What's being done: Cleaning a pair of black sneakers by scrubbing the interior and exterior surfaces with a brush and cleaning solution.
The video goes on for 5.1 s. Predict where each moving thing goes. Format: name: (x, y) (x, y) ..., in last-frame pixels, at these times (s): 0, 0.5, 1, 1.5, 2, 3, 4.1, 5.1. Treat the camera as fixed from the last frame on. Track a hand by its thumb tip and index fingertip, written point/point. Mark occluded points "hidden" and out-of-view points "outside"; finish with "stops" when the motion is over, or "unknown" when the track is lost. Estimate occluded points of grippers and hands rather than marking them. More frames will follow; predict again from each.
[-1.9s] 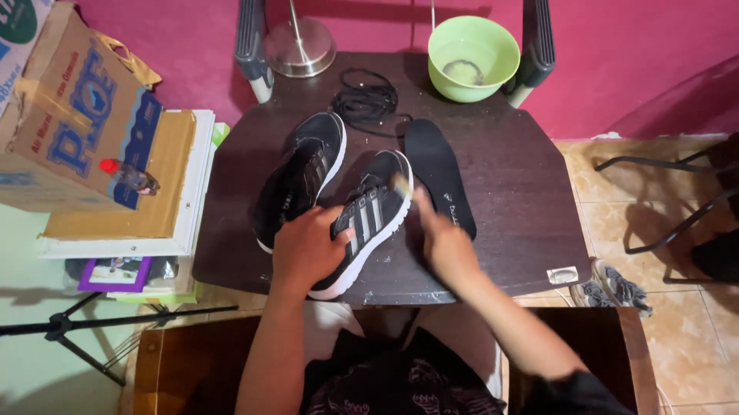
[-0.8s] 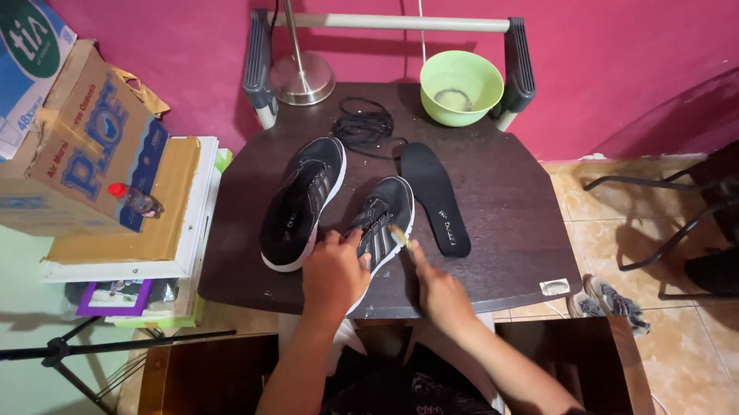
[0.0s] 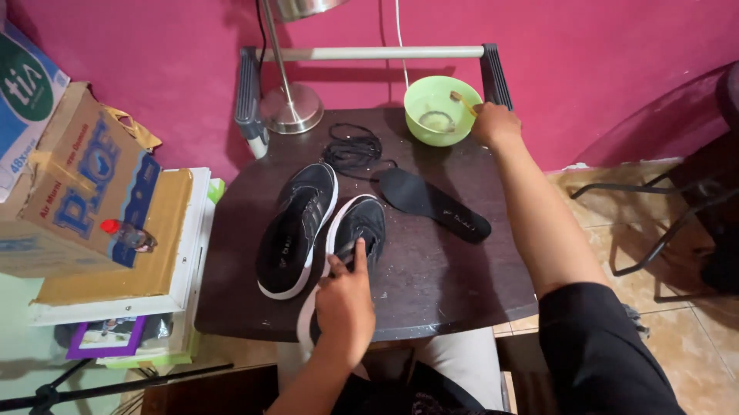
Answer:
black sneaker with white stripes: (346, 259) (352, 278) (361, 280) (361, 280) (365, 287) (370, 297) (378, 319) (383, 316)
yellow toothbrush: (468, 106) (459, 121) (457, 107) (459, 105) (465, 104) (469, 108) (475, 101) (403, 250)
left hand: (357, 300)/(360, 245) (370, 304)/(379, 262) (380, 326)/(383, 266) (366, 312)/(370, 251) (392, 324)/(369, 259) (374, 248)/(375, 233) (358, 261)/(368, 225) (369, 273)/(369, 225)
right hand: (481, 125)/(475, 119) (471, 125)/(473, 120) (472, 124)/(463, 109) (471, 119)/(467, 108) (476, 134)/(468, 110) (479, 136)/(477, 109) (477, 140)/(473, 106) (431, 284)/(407, 266)

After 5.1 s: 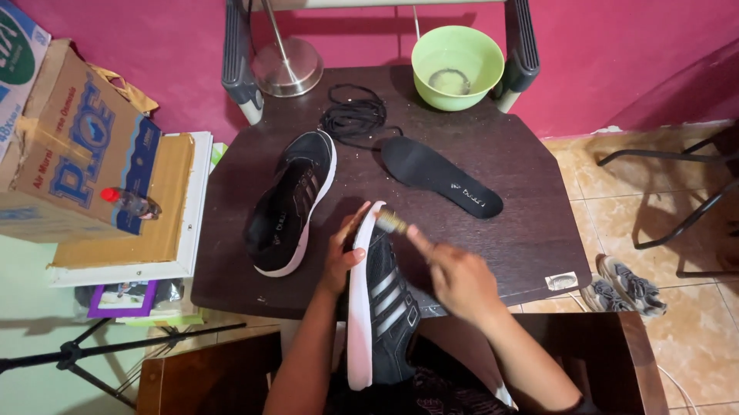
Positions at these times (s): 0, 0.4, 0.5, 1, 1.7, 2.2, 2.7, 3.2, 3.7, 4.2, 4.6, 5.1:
black sneaker with white stripes: (380, 300) (380, 303) (379, 303) (376, 297) (387, 299) (373, 279) (382, 276) (363, 268) (364, 263) (363, 266) stops
yellow toothbrush: (404, 229) (402, 231) (403, 227) (417, 233) (417, 242) (425, 203) (446, 205) (425, 226) (428, 217) (423, 236) (427, 248) (434, 235)
left hand: (366, 255)/(369, 202) (364, 256)/(370, 204) (362, 255)/(370, 203) (350, 283)/(363, 205) (357, 292)/(373, 208) (358, 228)/(374, 191) (405, 241)/(399, 197) (372, 289)/(388, 208) (366, 286)/(379, 205) (368, 289)/(378, 207) stops
right hand: (432, 267)/(408, 247) (433, 268)/(407, 240) (433, 266)/(411, 236) (447, 278)/(432, 241) (449, 284)/(440, 250) (447, 245)/(434, 214) (462, 238)/(448, 208) (453, 246)/(437, 238) (455, 236)/(434, 222) (456, 255)/(435, 245) (456, 284)/(442, 284) (462, 282)/(437, 253)

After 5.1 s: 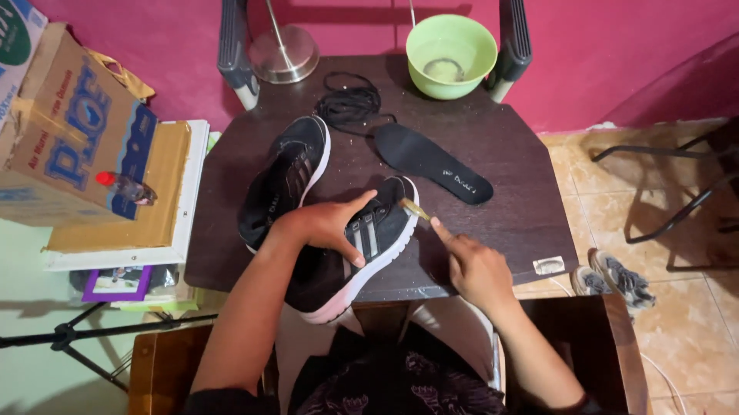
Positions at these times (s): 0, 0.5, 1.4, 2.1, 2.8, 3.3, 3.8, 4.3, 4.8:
black sneaker with white stripes: (356, 248) (374, 249) (365, 245) (363, 250) stops
yellow toothbrush: (424, 216) (416, 224) (390, 203) (392, 228) (425, 196) (428, 195) (451, 198) (453, 208) (447, 196)
left hand: (361, 270)/(373, 188) (386, 265)/(357, 216) (369, 238)/(367, 218) (386, 253)/(390, 252) (387, 258)/(394, 259) (388, 260)/(395, 259) (389, 254)/(397, 258) (384, 253)/(397, 259) (402, 256)/(395, 259)
right hand: (451, 261)/(427, 233) (451, 252)/(426, 227) (427, 236)/(398, 200) (433, 256)/(401, 219) (448, 239)/(425, 212) (459, 236)/(435, 207) (477, 239)/(455, 198) (476, 249)/(456, 204) (464, 245)/(449, 200)

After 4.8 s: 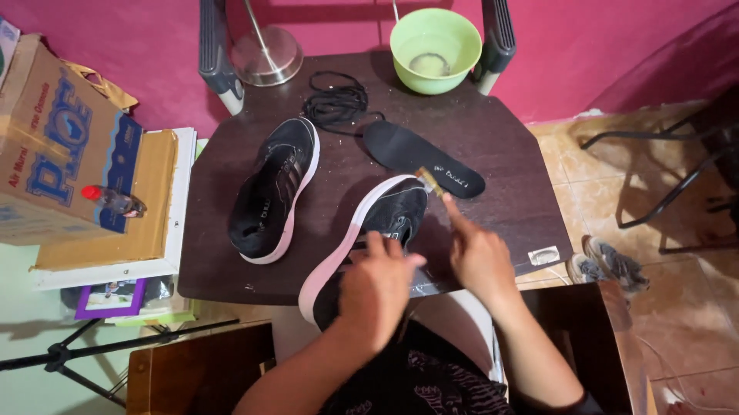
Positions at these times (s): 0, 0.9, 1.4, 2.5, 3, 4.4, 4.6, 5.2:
black sneaker with white stripes: (361, 250) (382, 262) (379, 262) (356, 242) (357, 240) (361, 233) stops
yellow toothbrush: (439, 190) (422, 211) (432, 207) (451, 106) (448, 65) (479, 47) (455, 111) (378, 199)
left hand: (397, 253)/(390, 256) (397, 266)/(360, 220) (396, 267)/(359, 217) (379, 286)/(340, 225) (369, 292)/(346, 236) (342, 253)/(351, 232) (340, 253)/(348, 232) (339, 258)/(349, 235)
right hand: (459, 239)/(442, 195) (452, 254)/(433, 217) (459, 255)/(440, 216) (467, 144)/(459, 112) (468, 62)/(472, 64) (479, 73)/(473, 60) (463, 140)/(453, 116) (417, 229)/(389, 200)

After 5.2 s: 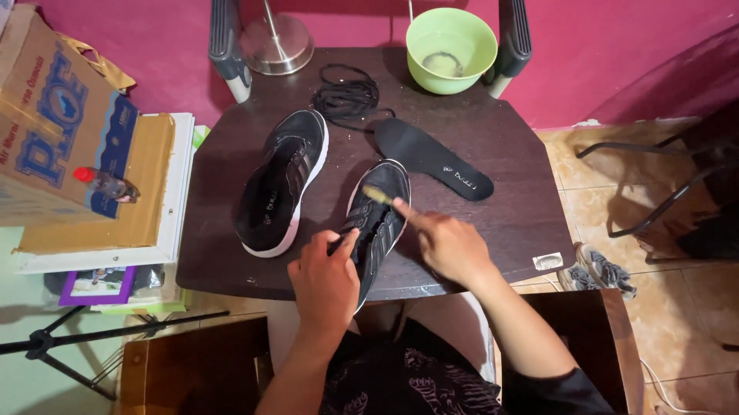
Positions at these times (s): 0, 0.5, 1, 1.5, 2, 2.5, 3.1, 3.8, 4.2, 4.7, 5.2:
yellow toothbrush: (388, 201) (409, 193) (411, 223) (404, 222) (388, 209) (404, 194) (393, 208) (417, 186) (422, 208) (425, 212) (425, 193)
left hand: (345, 258)/(356, 235) (344, 253)/(356, 231) (357, 251)/(361, 227) (374, 259)/(361, 245) (371, 258)/(362, 244) stops
right hand: (425, 233)/(398, 202) (440, 232)/(414, 203) (445, 253)/(419, 228) (439, 237)/(415, 215) (424, 234)/(397, 206) (434, 231)/(409, 205) (430, 235)/(405, 215) (445, 227)/(421, 201) (449, 243)/(425, 216) (452, 248)/(431, 233) (447, 219)/(427, 200)

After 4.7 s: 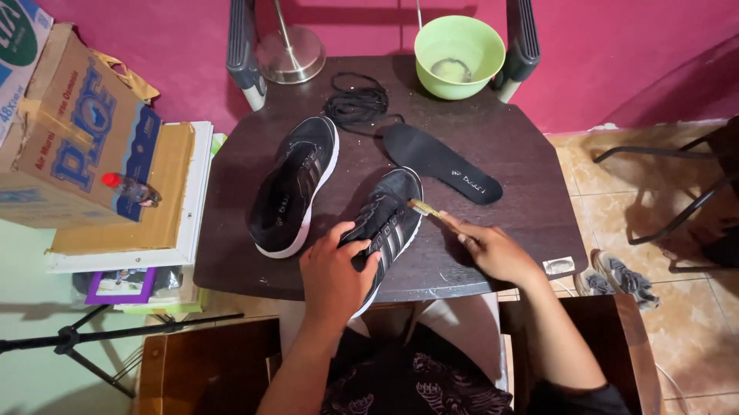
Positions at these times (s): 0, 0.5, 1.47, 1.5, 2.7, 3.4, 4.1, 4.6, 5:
yellow toothbrush: (433, 213) (433, 195) (391, 198) (395, 200) (483, 56) (482, 64) (484, 53) (487, 46) (486, 76)
left hand: (375, 254)/(368, 244) (376, 254)/(368, 243) (371, 258)/(367, 239) (370, 251)/(368, 238) (379, 238)/(369, 231) (380, 208)/(384, 179) (368, 209)/(378, 184) (371, 201)/(358, 163) (378, 215)/(360, 168)
right hand: (459, 249)/(439, 235) (455, 221)/(435, 202) (386, 263)/(406, 188) (388, 258)/(409, 187) (491, 83)/(488, 64) (498, 80)/(489, 60) (489, 90)/(494, 60) (490, 84)/(492, 53) (489, 102)/(485, 82)

